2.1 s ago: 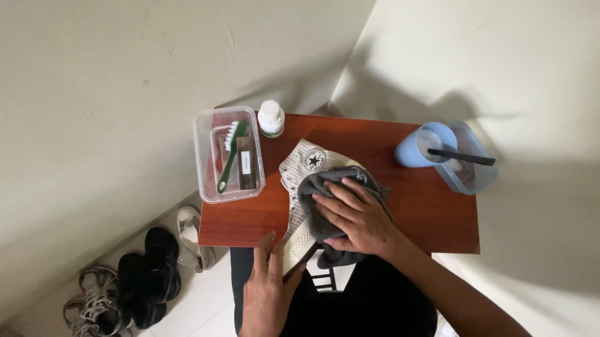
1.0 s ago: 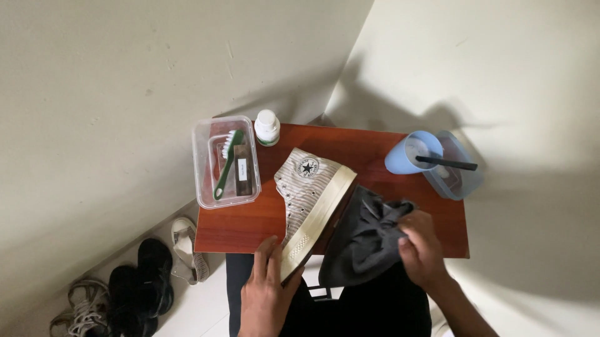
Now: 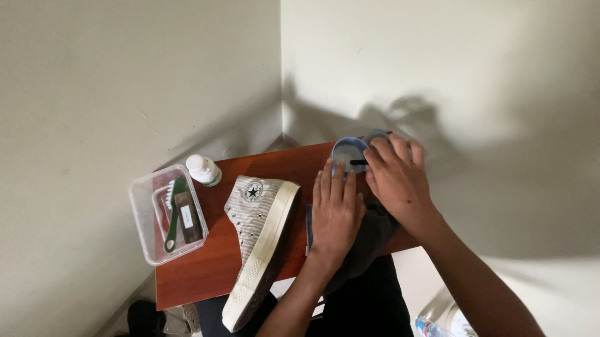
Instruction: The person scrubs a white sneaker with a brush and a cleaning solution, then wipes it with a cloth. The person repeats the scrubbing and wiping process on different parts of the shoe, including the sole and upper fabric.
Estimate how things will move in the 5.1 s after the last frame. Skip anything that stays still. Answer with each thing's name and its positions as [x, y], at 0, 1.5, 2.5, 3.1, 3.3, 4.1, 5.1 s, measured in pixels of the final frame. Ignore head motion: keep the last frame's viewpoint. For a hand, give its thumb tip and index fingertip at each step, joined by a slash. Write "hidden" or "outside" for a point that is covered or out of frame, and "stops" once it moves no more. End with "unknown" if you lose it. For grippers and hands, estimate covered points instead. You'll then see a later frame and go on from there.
black toothbrush: [367, 162] [380, 170] [294, 245] [291, 249] [299, 232] [302, 243] [296, 233]
left hand: [359, 192]/[353, 172] [363, 208]/[349, 181] [261, 286]/[240, 259] [265, 285]/[245, 260] [264, 285]/[246, 260] [269, 285]/[249, 261] [277, 278]/[256, 258]
right hand: [368, 166]/[369, 154] [396, 179]/[397, 179] [298, 243]/[315, 253] [297, 247]/[302, 253] [298, 227]/[323, 236] [297, 237]/[319, 250] [293, 225]/[314, 239]

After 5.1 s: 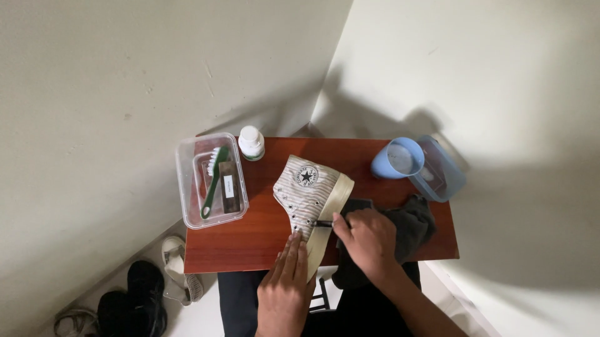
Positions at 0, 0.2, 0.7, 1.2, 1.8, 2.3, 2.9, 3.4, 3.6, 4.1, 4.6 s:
white striped high-top sneaker: [311, 210] [309, 208] [308, 208] [309, 208] [310, 209] [308, 209] [312, 210] [328, 219] stops
black toothbrush: [337, 224] [356, 216] [350, 213] [342, 215] [342, 236] [335, 240] [353, 242] [350, 250] [358, 245] [357, 244] [349, 242]
left hand: [321, 264]/[303, 241] [317, 263]/[301, 243] [326, 267]/[301, 242] [326, 266]/[304, 241] [320, 265]/[303, 242] [328, 265]/[302, 240] [320, 269]/[305, 242] [312, 276]/[318, 255] [319, 277]/[314, 255] [318, 282]/[313, 260] [321, 284]/[317, 262]
right hand: [337, 215]/[354, 233] [355, 207]/[372, 227] [348, 202]/[361, 229] [341, 204]/[351, 233] [339, 225]/[355, 250] [331, 231]/[344, 256] [350, 231]/[364, 257] [348, 239]/[355, 264] [356, 236]/[363, 261] [356, 235]/[358, 256] [350, 235]/[348, 251]

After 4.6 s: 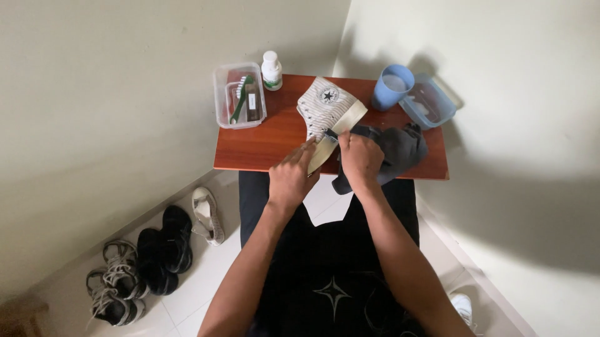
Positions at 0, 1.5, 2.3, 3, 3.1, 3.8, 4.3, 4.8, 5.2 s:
white striped high-top sneaker: [329, 120] [318, 120] [310, 122] [306, 124] [306, 123] [305, 123] [306, 124] [312, 123] [312, 124]
black toothbrush: [346, 139] [357, 125] [354, 123] [347, 112] [361, 117] [344, 120] [354, 126] [357, 131] [356, 136]
left hand: [321, 169]/[317, 146] [321, 162]/[312, 141] [320, 166]/[305, 141] [317, 165]/[301, 142] [318, 165]/[300, 143] [317, 166]/[301, 142] [317, 166]/[299, 144] [321, 168]/[306, 143] [322, 168]/[306, 144]
right hand: [346, 129]/[346, 152] [356, 111]/[359, 133] [352, 108]/[357, 129] [330, 101]/[338, 119] [344, 102]/[353, 124] [326, 108]/[335, 126] [338, 114]/[349, 137] [349, 117]/[356, 141] [347, 122]/[355, 145]

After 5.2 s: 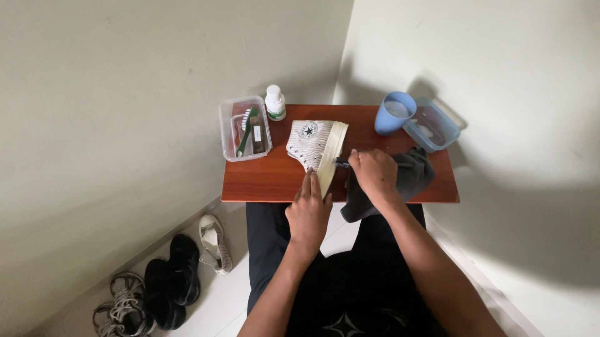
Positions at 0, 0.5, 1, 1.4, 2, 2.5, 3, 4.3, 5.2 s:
black toothbrush: [362, 164] [369, 171] [356, 169] [353, 167] [367, 161] [359, 156] [358, 153] [354, 150] [348, 173]
right hand: [352, 151]/[361, 172] [354, 158]/[362, 180] [338, 160]/[350, 179] [336, 157]/[345, 176] [354, 146]/[362, 168] [346, 145]/[352, 167] [341, 141]/[347, 163] [335, 138]/[342, 157] [337, 161]/[349, 186]

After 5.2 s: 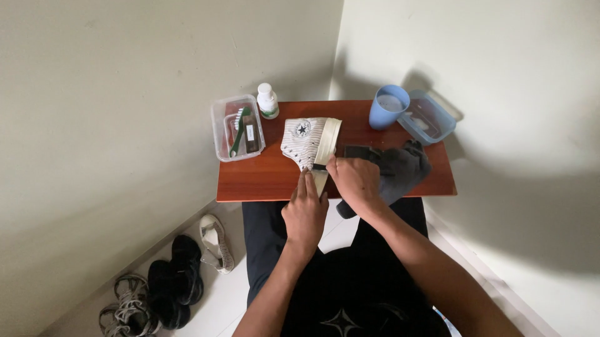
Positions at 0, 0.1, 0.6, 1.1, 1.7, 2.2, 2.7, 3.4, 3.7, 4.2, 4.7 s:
black toothbrush: [341, 168] [344, 166] [344, 172] [347, 172] [349, 172] [349, 172] [353, 154] [361, 152] [353, 173] [352, 171] [356, 151]
right hand: [330, 157]/[342, 182] [334, 156]/[344, 180] [332, 158]/[344, 186] [336, 158]/[348, 184] [336, 158]/[351, 184] [334, 157]/[349, 186] [341, 141]/[353, 164] [351, 138]/[359, 161] [340, 159]/[352, 184] [339, 158]/[349, 183] [344, 140]/[354, 160]

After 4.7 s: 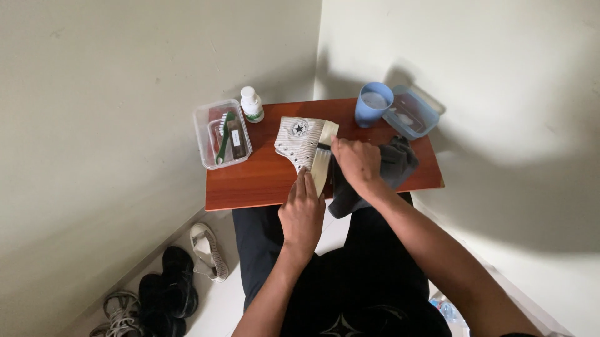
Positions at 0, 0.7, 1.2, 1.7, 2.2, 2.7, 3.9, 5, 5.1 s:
dark gray cloth: [387, 167] [387, 167] [387, 167] [387, 167] [387, 167] [387, 167] [390, 159] [374, 151] [375, 140]
black toothbrush: [345, 151] [342, 159] [343, 148] [357, 124] [346, 159] [339, 166] [412, 89] [401, 85] [401, 85]
left hand: [319, 198]/[306, 174] [320, 198]/[308, 175] [318, 193]/[309, 177] [317, 191]/[311, 177] [321, 196]/[306, 176] [317, 197]/[299, 176] [386, 176]/[376, 158] [381, 174]/[371, 163] [383, 155]/[375, 145]
right hand: [333, 140]/[344, 160] [327, 149]/[344, 168] [322, 146]/[335, 154] [334, 126]/[346, 135] [333, 145]/[345, 165] [328, 154]/[343, 176] [398, 96]/[396, 98] [379, 142]/[396, 143] [384, 134]/[395, 142]

